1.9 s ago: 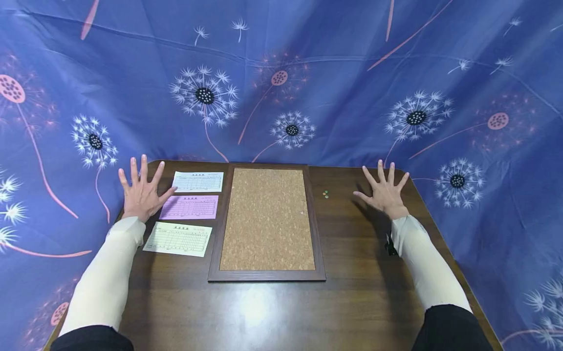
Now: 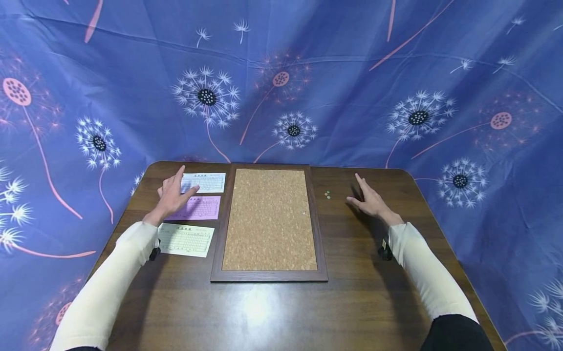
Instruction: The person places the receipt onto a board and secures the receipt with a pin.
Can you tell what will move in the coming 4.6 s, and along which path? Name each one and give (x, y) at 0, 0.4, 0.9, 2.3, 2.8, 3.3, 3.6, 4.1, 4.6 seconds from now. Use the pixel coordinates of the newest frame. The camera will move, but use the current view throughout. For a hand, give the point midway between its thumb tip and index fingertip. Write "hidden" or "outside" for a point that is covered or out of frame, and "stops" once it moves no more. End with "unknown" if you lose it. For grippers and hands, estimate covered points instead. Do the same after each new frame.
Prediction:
left hand: (193, 176) (204, 182) (208, 189) (181, 189) (173, 185) (176, 183) (180, 182) stops
right hand: (359, 186) (355, 186) (348, 191) (325, 212) (324, 220) stops

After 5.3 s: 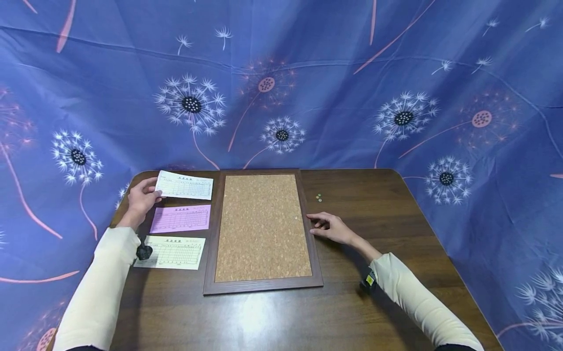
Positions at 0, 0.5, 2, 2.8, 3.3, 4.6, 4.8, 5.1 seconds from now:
white paper receipt: (184, 185) (187, 183) (247, 200) (251, 206) (252, 200) (255, 192) (256, 190) (257, 187)
left hand: (160, 185) (162, 183) (224, 194) (230, 199) (229, 197) (235, 190) (236, 188) (237, 185)
right hand: (315, 225) (315, 225) (277, 202) (279, 205) (279, 207) (282, 193) (282, 189) (282, 186)

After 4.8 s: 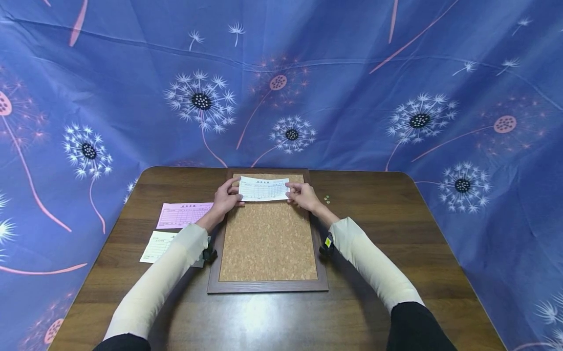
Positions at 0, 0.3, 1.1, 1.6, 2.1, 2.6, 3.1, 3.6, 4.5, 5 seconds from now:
right hand: (290, 190) (290, 186) (292, 188) (293, 189) (293, 192) (294, 198) (297, 203) (315, 207) (334, 202) (333, 202)

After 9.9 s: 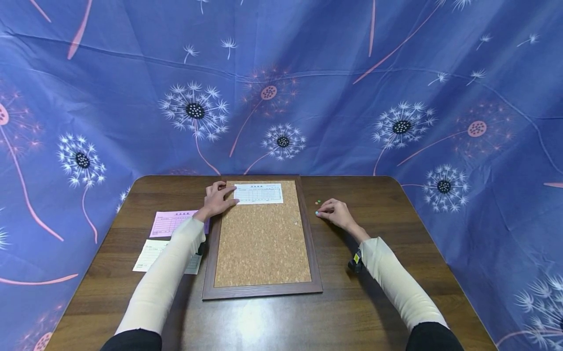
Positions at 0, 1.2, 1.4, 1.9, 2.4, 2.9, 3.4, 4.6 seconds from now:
small metal thumbtack: (317, 213) (315, 212) (315, 211) (314, 212) (312, 212) (312, 212) (312, 211) (308, 203)
right hand: (324, 214) (324, 213) (323, 213) (321, 213) (321, 213) (318, 212) (318, 212) (314, 204)

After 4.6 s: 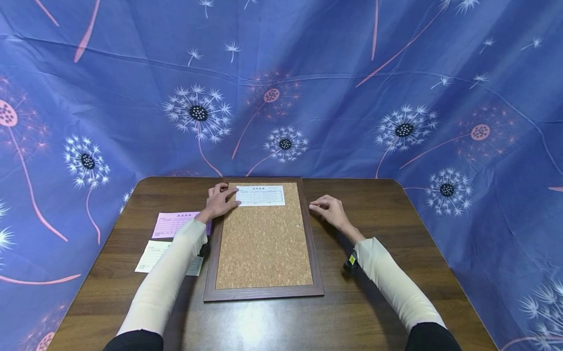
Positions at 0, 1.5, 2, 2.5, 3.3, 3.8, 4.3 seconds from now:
small metal thumbtack: (310, 205) (277, 191) (264, 189) (258, 186) stops
right hand: (316, 206) (282, 192) (269, 190) (264, 184) stops

